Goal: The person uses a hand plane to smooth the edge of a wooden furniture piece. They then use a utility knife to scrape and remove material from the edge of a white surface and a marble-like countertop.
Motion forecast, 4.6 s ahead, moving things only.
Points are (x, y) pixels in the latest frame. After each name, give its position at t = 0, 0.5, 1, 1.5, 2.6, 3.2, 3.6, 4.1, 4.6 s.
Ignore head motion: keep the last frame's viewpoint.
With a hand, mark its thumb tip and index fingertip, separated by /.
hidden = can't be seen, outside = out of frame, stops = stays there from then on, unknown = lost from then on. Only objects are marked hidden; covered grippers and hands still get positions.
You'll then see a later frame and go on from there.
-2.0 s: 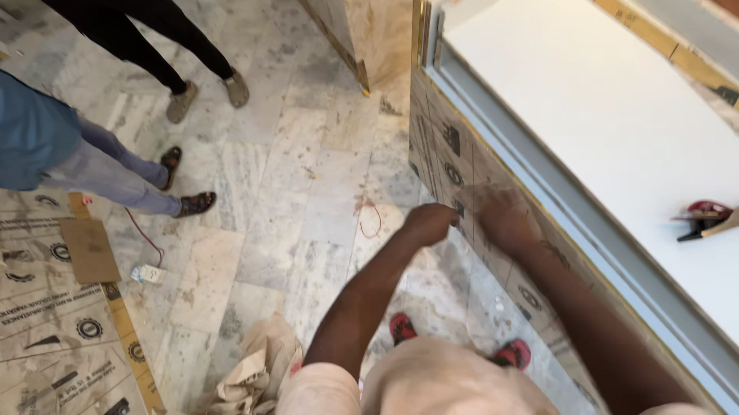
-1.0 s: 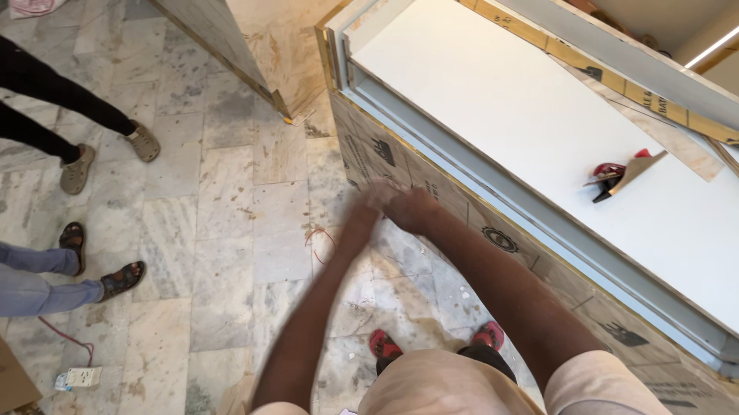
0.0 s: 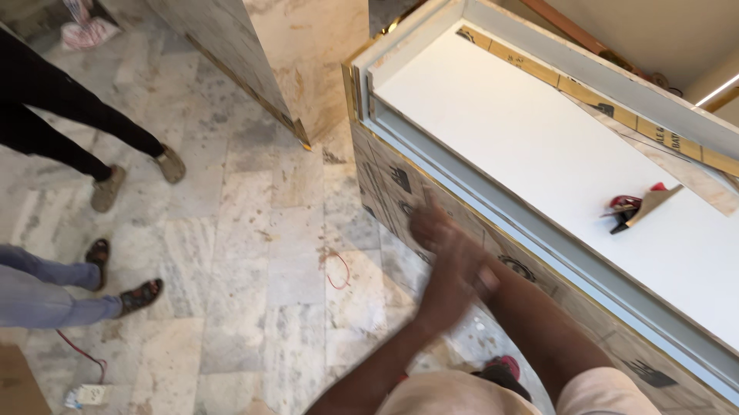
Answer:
small flat metal utility blade: hidden hidden hidden hidden hidden hidden hidden (452, 83) (463, 95)
left hand: (477, 259)/(474, 237) (431, 169)/(427, 149) (436, 114)/(444, 113) (416, 78)/(411, 69) (407, 63)/(410, 59) (417, 77)/(413, 59) (410, 77)/(416, 78) (406, 96)/(403, 81) (410, 95)/(416, 71)
right hand: (424, 234)/(430, 232) (440, 204)/(438, 198) (453, 159)/(447, 150) (412, 112)/(408, 98) (408, 113)/(408, 103) (410, 107)/(407, 86) (408, 120)/(407, 97) (446, 98)/(449, 101) (466, 93)/(463, 94)

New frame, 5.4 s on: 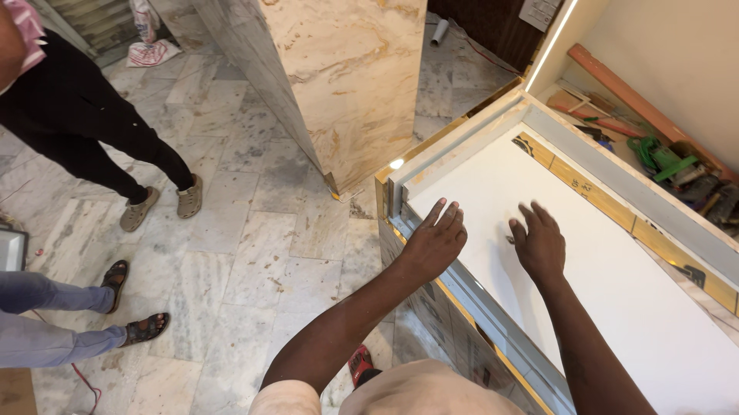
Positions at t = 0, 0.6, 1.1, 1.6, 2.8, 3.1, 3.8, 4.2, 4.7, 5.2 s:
small flat metal utility blade: (520, 241) (532, 248) (525, 249) (526, 248) (505, 164) (498, 136) (266, 9) outside outside outside
left hand: (451, 242)/(456, 227) (442, 209)/(447, 201) (361, 222)/(362, 214) (370, 241)/(372, 233) (305, 158)/(310, 157) (310, 110)/(318, 117) (241, 1)/outside outside outside outside
right hand: (512, 220)/(519, 207) (401, 249)/(390, 218) (529, 255)/(532, 243) (531, 253)/(537, 251) unknown

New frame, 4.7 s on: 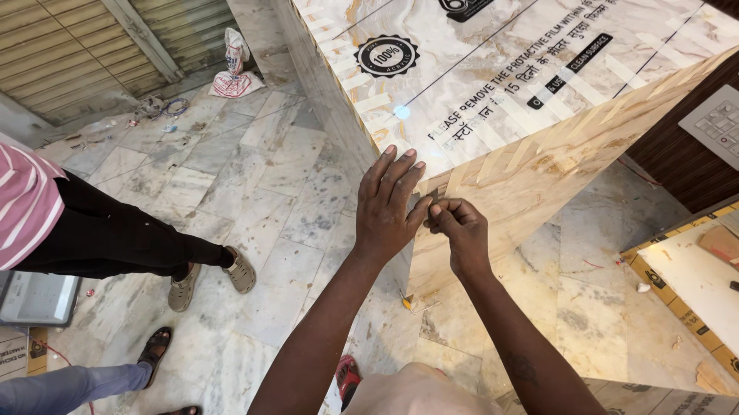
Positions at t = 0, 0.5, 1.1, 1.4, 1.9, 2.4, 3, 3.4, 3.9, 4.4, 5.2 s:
small flat metal utility blade: (435, 198) (437, 191) (439, 197) (453, 205) (459, 201) (459, 187) (461, 186) (451, 207) (427, 224) (428, 208) (422, 239)
left hand: (427, 196)/(420, 165) (428, 199)/(420, 169) (429, 198)/(423, 168) (428, 197)/(427, 170) (435, 192)/(436, 168) (435, 191)/(435, 168) (436, 186)/(435, 165) (431, 196)/(427, 167) (426, 239)/(380, 210) (427, 232)/(386, 206) (424, 257)/(395, 235)
right hand: (438, 205)/(435, 205) (443, 199)/(438, 201) (442, 199)/(439, 200) (457, 204)/(455, 204) (464, 200)/(461, 200) (464, 197)/(462, 199) (465, 195)/(464, 198) (456, 209)/(456, 212) (431, 221)/(429, 223) (431, 222)/(428, 222) (426, 242)/(425, 245)

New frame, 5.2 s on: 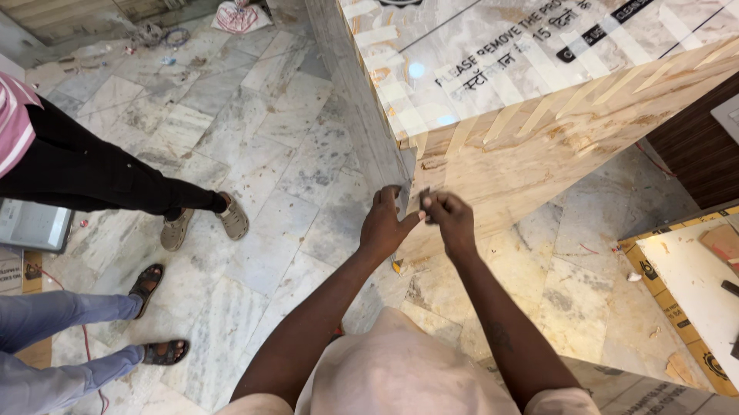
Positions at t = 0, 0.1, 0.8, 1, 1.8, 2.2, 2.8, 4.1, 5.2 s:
small flat metal utility blade: (424, 199) (424, 208) (418, 212) (420, 205) (416, 202) (418, 195) (416, 192) (455, 192) (442, 216)
left hand: (424, 217)/(396, 192) (422, 218)/(395, 193) (416, 225)/(398, 203) (417, 224)/(399, 204) (416, 209)/(404, 214) (415, 202)/(402, 215) (412, 202)/(406, 220) (432, 244)/(442, 217) (420, 260)/(433, 234)
right hand: (427, 202)/(426, 205) (428, 201)/(427, 204) (421, 210)/(419, 211) (422, 209)/(420, 211) (419, 207)/(416, 209) (420, 202)/(418, 205) (417, 203)/(416, 205) (454, 202)/(448, 206) (448, 212)/(444, 214)

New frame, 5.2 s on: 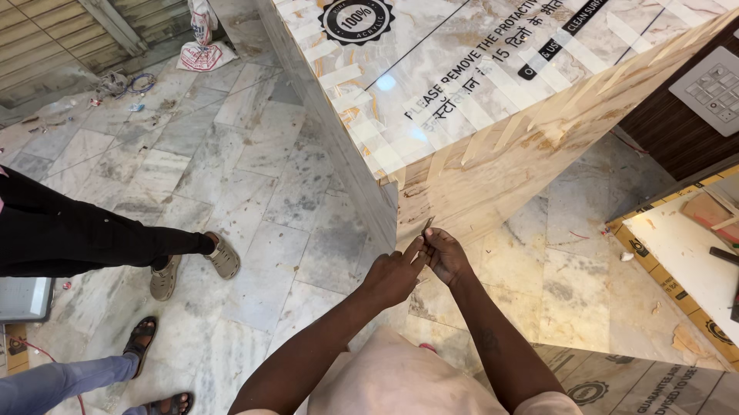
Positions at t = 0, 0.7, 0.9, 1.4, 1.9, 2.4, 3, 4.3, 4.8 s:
small flat metal utility blade: (427, 228) (443, 215) (444, 216) (448, 211) (454, 206) (486, 232) (467, 182) (465, 305) outside
left hand: (412, 277)/(421, 249) (414, 253)/(419, 232) (417, 253)/(423, 231) (418, 250)/(422, 230) (419, 246)/(422, 227) (435, 225)/(461, 202) (370, 288)/(375, 269) (444, 311)/(445, 310) outside
right hand: (433, 223)/(429, 226) (448, 218)/(442, 220) (448, 216)/(442, 220) (450, 214)/(444, 218) (455, 213)/(449, 217) (488, 236)/(486, 232) (460, 185)/(464, 183) (474, 320)/(480, 316) outside

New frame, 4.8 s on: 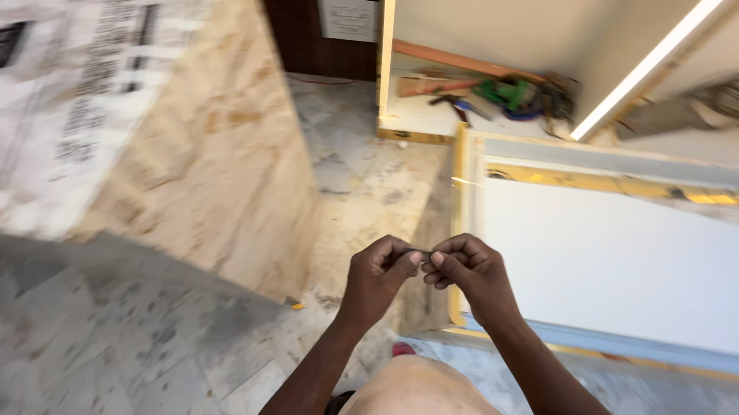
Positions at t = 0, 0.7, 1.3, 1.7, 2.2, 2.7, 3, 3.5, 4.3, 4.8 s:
small flat metal utility blade: (421, 254) (550, 263) (550, 263) hidden hidden hidden hidden hidden hidden hidden
left hand: (415, 255)/(414, 258) (451, 230)/(458, 228) (246, 258)/(299, 232) (265, 296)/(231, 249) (194, 251)/(160, 233) (185, 235)/(167, 225) (194, 238)/(182, 231) (200, 235)/(191, 229) (162, 171)/(122, 146) (154, 152)/(109, 125)
right hand: (439, 255)/(436, 253) (565, 254)/(578, 238) (289, 300)/(277, 254) (245, 254)/(239, 237) (205, 199)/(181, 151) (204, 193)/(187, 140) (202, 184)/(188, 141) (197, 182)/(188, 143) (187, 161)/(162, 127) (180, 140)/(160, 113)

